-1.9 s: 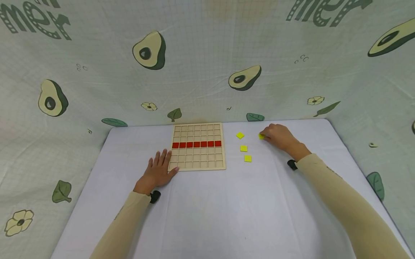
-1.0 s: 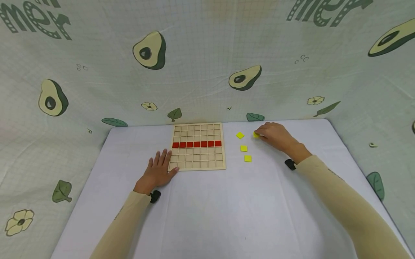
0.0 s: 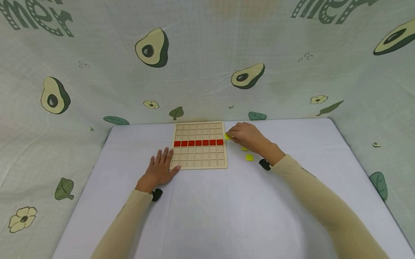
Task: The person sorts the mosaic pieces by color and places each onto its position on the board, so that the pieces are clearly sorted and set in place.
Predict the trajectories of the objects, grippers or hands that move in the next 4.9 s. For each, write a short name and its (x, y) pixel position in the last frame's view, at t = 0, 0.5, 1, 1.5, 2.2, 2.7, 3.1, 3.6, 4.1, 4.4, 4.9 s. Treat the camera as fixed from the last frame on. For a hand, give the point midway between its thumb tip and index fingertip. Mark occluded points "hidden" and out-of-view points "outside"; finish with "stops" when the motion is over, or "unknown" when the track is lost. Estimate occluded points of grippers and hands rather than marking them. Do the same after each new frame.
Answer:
yellow square mosaic tile: (228, 137) (209, 143) (192, 148) (182, 150) (176, 150) stops
right hand: (230, 138) (211, 143) (193, 149) (182, 150) (178, 149) (177, 150) (178, 150) (179, 152) (184, 153) (196, 152) (228, 153)

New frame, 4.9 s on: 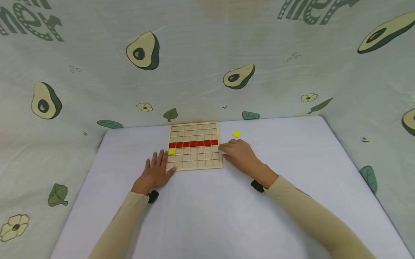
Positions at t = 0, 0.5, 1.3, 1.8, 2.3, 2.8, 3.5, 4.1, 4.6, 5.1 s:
yellow square mosaic tile: (244, 156) (244, 156) (244, 157) (244, 158) (243, 159) (241, 159) (232, 156) (219, 153) (204, 150) (191, 150)
right hand: (222, 153) (245, 155) (247, 159) (247, 160) (247, 162) (245, 161) (235, 157) (221, 153) (206, 151) (192, 150)

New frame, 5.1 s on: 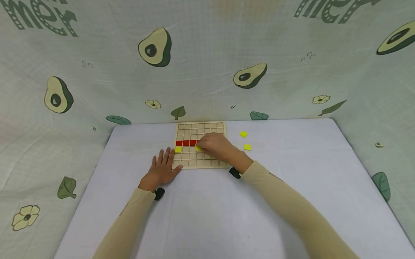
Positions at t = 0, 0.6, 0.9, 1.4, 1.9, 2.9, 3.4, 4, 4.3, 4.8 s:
yellow square mosaic tile: (198, 149) (191, 149) (187, 149) stops
right hand: (200, 149) (192, 151) (188, 151) (186, 149) (186, 149) (188, 152) (194, 152) (228, 149) (244, 148) (253, 147)

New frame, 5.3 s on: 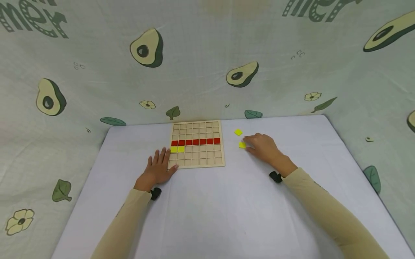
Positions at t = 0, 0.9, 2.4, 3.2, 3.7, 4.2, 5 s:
yellow square mosaic tile: (243, 145) (241, 147) (231, 147) (209, 148) (198, 149) (190, 149) (187, 148)
right hand: (247, 145) (244, 150) (233, 149) (210, 150) (200, 151) (192, 152) (187, 151)

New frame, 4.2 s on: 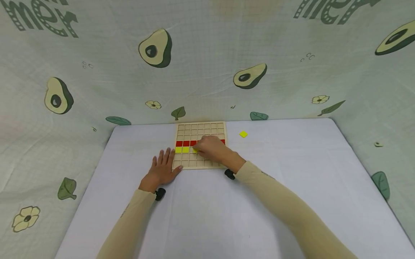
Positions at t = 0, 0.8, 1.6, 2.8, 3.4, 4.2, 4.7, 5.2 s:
right hand: (198, 153) (192, 152) (193, 151) (216, 149) (241, 145) (249, 137) stops

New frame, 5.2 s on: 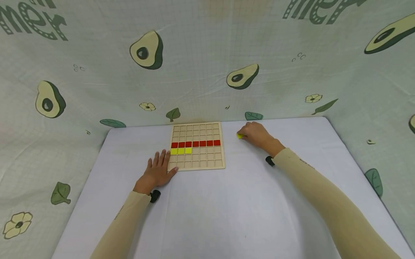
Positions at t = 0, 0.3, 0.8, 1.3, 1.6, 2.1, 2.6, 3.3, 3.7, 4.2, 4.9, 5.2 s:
yellow square mosaic tile: (240, 136) (240, 136) (241, 138) (239, 138) (236, 139) (227, 140) (218, 142) (203, 147) (196, 149) stops
right hand: (242, 137) (243, 138) (244, 140) (242, 139) (239, 139) (230, 140) (220, 142) (204, 148) (197, 149) stops

